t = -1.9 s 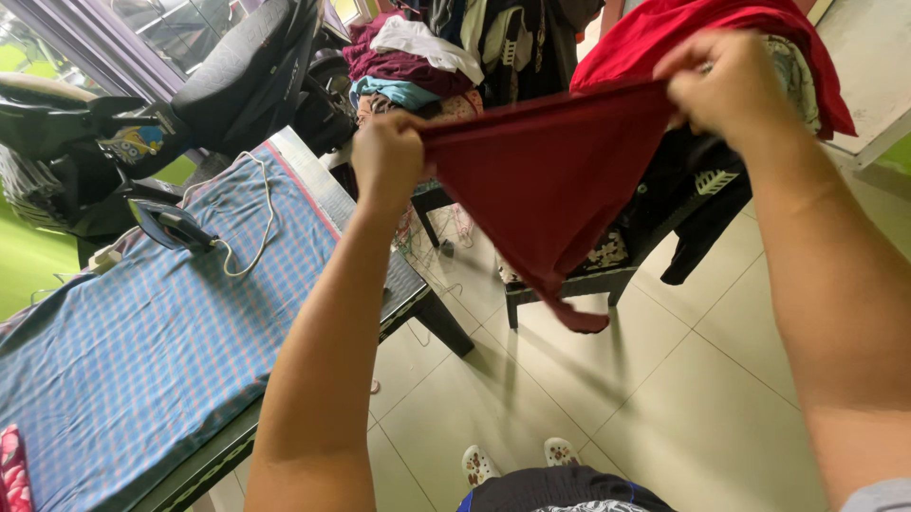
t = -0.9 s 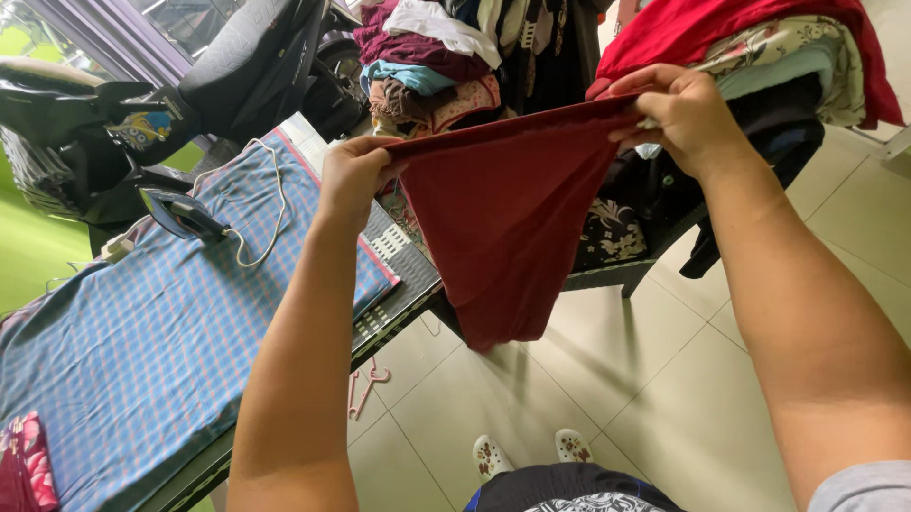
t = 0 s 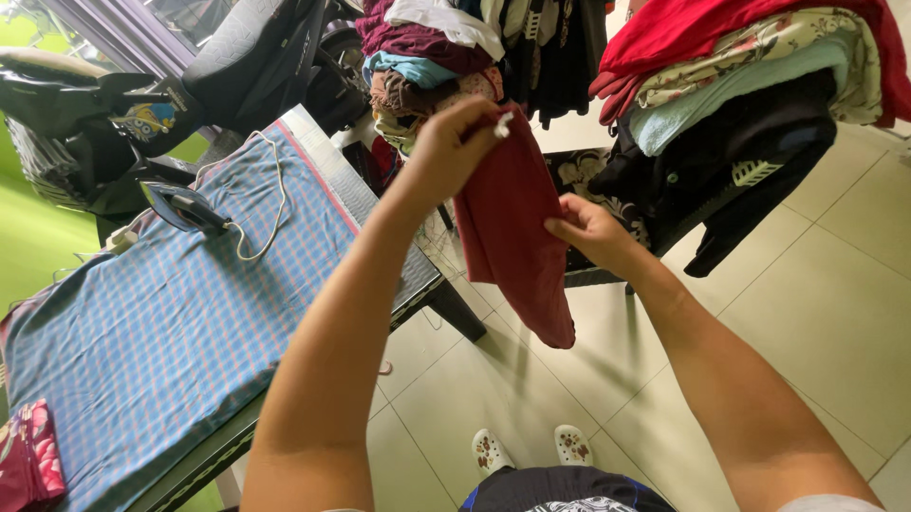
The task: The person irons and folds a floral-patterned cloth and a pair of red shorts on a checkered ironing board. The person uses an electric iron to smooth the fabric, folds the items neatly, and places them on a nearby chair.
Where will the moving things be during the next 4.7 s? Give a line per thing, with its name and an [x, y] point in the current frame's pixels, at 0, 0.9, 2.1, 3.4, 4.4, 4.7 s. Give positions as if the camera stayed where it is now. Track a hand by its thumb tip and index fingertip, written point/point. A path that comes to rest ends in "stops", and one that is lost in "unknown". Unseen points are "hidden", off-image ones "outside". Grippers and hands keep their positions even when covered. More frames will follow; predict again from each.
dark red shorts: [512, 220] [549, 287] [549, 233] [539, 257] [72, 399] outside
left hand: [500, 135]/[502, 123] [503, 294]/[507, 296] [471, 217]/[466, 211] [438, 241]/[454, 241] outside outside
right hand: [550, 225]/[544, 218] [547, 190]/[532, 199] [645, 146]/[629, 150] [595, 160]/[595, 173] [77, 232]/[67, 219] outside

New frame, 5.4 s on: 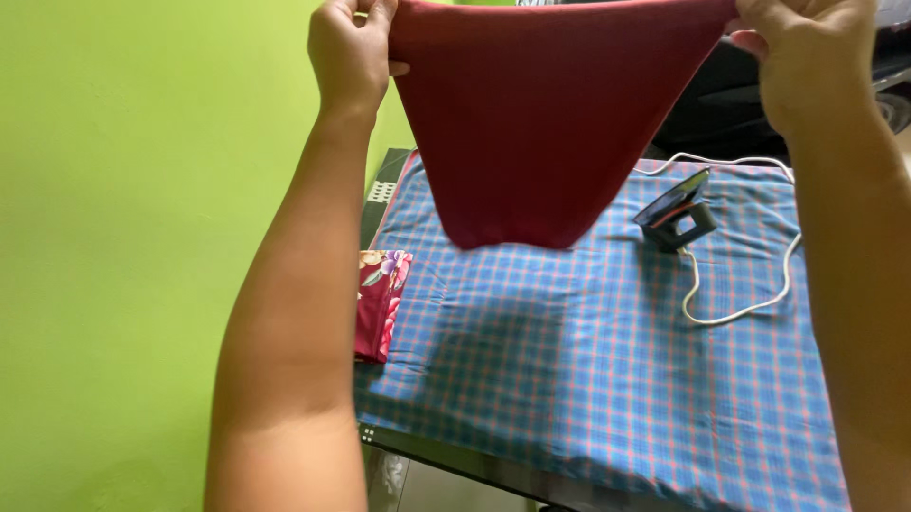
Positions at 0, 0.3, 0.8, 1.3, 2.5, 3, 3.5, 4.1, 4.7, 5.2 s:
dark red shorts: [541, 121] [514, 149] [507, 286] [523, 289] [525, 292] [514, 234] [496, 83] [503, 250] [523, 257] [513, 262]
left hand: [388, 2]/[388, 19] [389, 161]/[382, 155] [449, 367]/[441, 366] [460, 281]/[455, 285] [475, 225]/[469, 222] [456, 157]/[459, 159] [417, 98]/[417, 72] [469, 349]/[482, 341] [479, 357]/[487, 345] [536, 309]/[523, 282]
right hand: [749, 0]/outside [657, 152]/[666, 127] [610, 358]/[620, 350] [584, 257]/[590, 257] [552, 210]/[558, 205] [566, 154]/[569, 148] unknown

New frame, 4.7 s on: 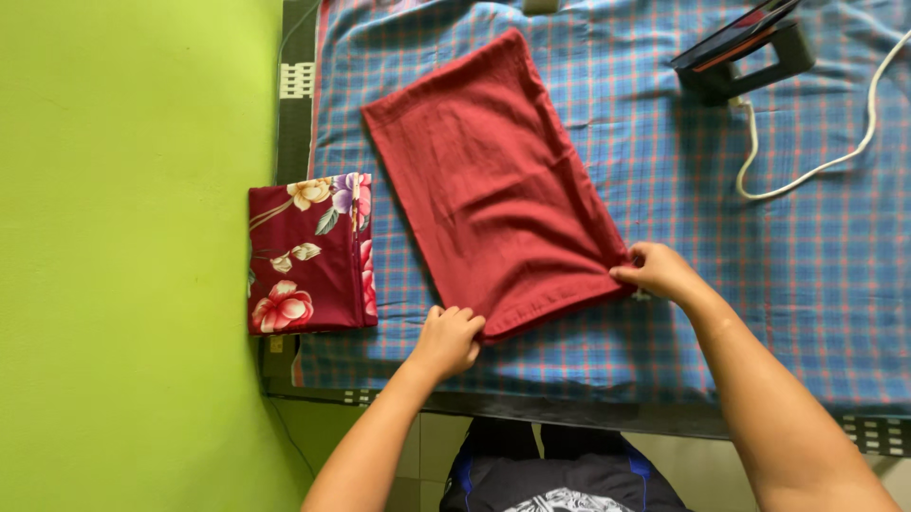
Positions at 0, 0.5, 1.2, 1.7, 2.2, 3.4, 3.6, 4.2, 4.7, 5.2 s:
black and green electric iron: [743, 54] [698, 44] [474, 172] [447, 148] [416, 139] [516, 268] [527, 268] [567, 217] [530, 172] [469, 137]
left hand: [475, 344]/[480, 326] [529, 254]/[503, 222] [511, 283]/[507, 248] [491, 260]/[483, 220] [491, 255]/[479, 214] [439, 254]/[432, 239] [439, 249]/[431, 234] [478, 270]/[453, 246] [489, 232]/[467, 202] [498, 225]/[477, 190]
right hand: [612, 271]/[624, 262] [703, 63]/[737, 46] [460, 193]/[465, 168] [434, 173]/[440, 147] [394, 151]/[404, 128] [500, 297]/[496, 272] [499, 285]/[508, 269] [541, 228]/[554, 208] [503, 166]/[524, 150] [450, 139]/[452, 109]

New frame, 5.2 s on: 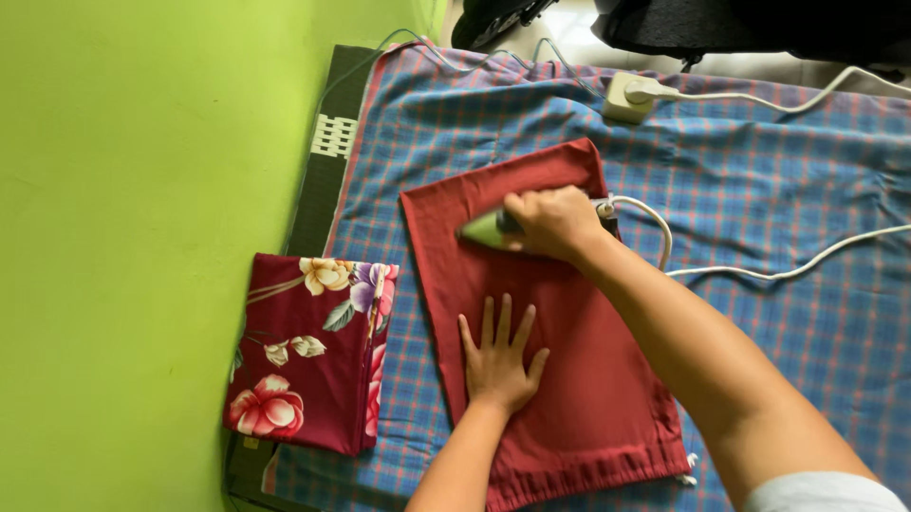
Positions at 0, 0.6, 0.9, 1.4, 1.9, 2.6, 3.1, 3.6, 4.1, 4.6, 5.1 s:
dark red shorts: [548, 320] [548, 320] [548, 320] [554, 353] [555, 420] [552, 343] [552, 346] [554, 337] [540, 332] stops
black and green electric iron: [530, 226] [641, 211] [728, 275] [751, 292] stops
left hand: [546, 351]/[531, 304] [542, 353]/[529, 307] [543, 404]/[535, 354] [501, 494]/[515, 467] outside [542, 329]/[543, 290] [546, 331]/[549, 294] [546, 330]/[550, 292] [502, 294]/[496, 268] [447, 283]/[441, 283] [474, 316]/[454, 306]
right hand: [515, 238]/[527, 207] [626, 190]/[667, 179] [724, 276]/[778, 247] outside/[603, 500] [702, 495]/[685, 477] [601, 249]/[612, 242] [580, 259]/[585, 256] [599, 246]/[610, 212] [598, 218]/[604, 227] [581, 225]/[597, 239] [559, 275]/[568, 256]

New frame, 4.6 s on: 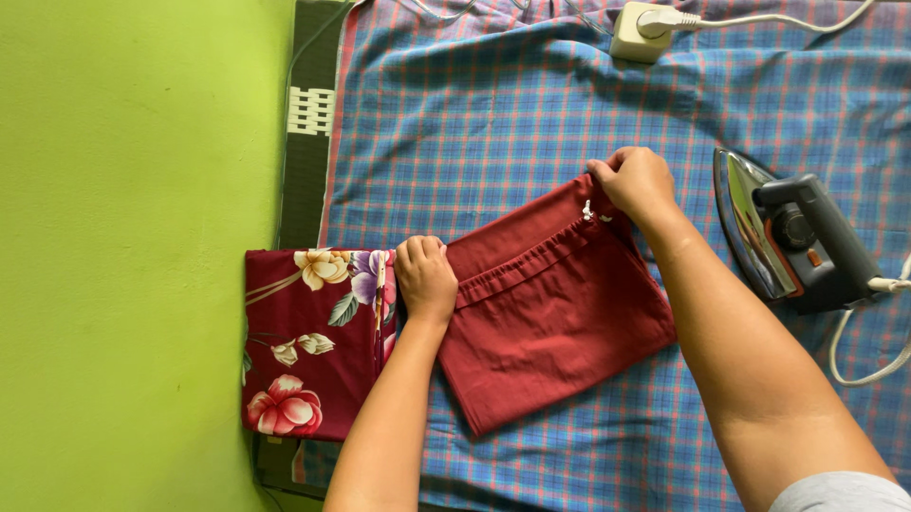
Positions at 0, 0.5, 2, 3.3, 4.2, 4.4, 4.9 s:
dark red shorts: [548, 302] [543, 309] [538, 351] [494, 408] [494, 408] [484, 386] outside
black and green electric iron: [790, 238] [790, 238] [748, 285] [531, 429] [566, 355] [511, 316] [528, 295]
left hand: [444, 248]/[438, 248] [476, 286]/[453, 276] [454, 393]/[430, 384] [439, 384]/[431, 373] [421, 327]/[400, 322] [430, 326]/[411, 327] [459, 388]/[433, 333]
right hand: [594, 167]/[613, 182] [568, 237]/[579, 214] [767, 296]/[784, 273] [496, 453]/[506, 438] [545, 358]/[581, 347] [494, 323]/[525, 310] [510, 302]/[533, 290]

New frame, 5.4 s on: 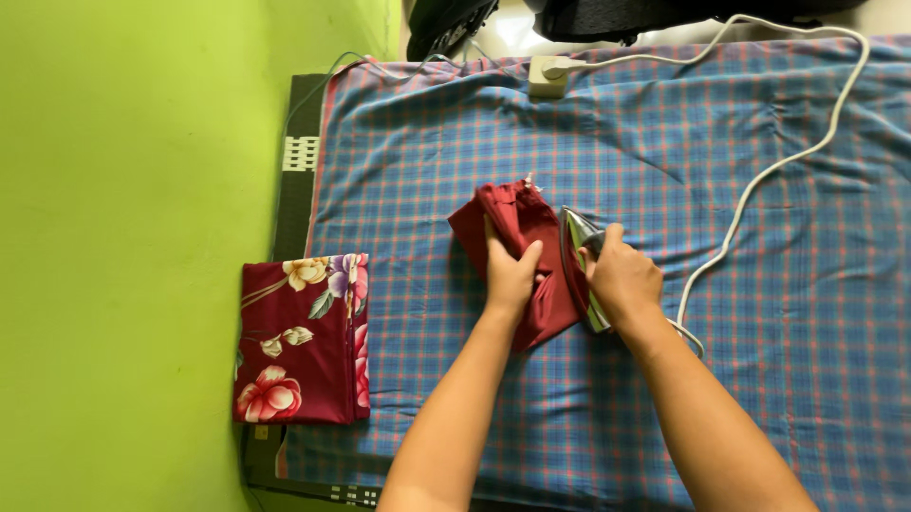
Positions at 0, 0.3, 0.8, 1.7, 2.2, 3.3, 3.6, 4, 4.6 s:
dark red shorts: [534, 263] [536, 263] [535, 270] [522, 301] [521, 294] [520, 323] [520, 323] [520, 323] [530, 305]
black and green electric iron: [591, 267] [635, 273] [632, 230] [657, 243] [657, 243] [539, 289] [498, 311] [556, 315] [691, 280]
left hand: [539, 245]/[495, 212] [551, 261]/[523, 232] [486, 276]/[473, 258] [461, 309]/[441, 298] [458, 290]/[442, 280] [475, 358]/[459, 349] [472, 358]/[459, 358] [467, 352]/[460, 356] [481, 327]/[464, 323]
right hand: [581, 248]/[613, 242] [623, 251]/[656, 245] [617, 214]/[631, 186] [588, 280]/[595, 278] [579, 307]/[603, 305] [523, 294]/[543, 277] [474, 318]/[484, 298] [532, 318]/[551, 301] [650, 274]/[669, 250]

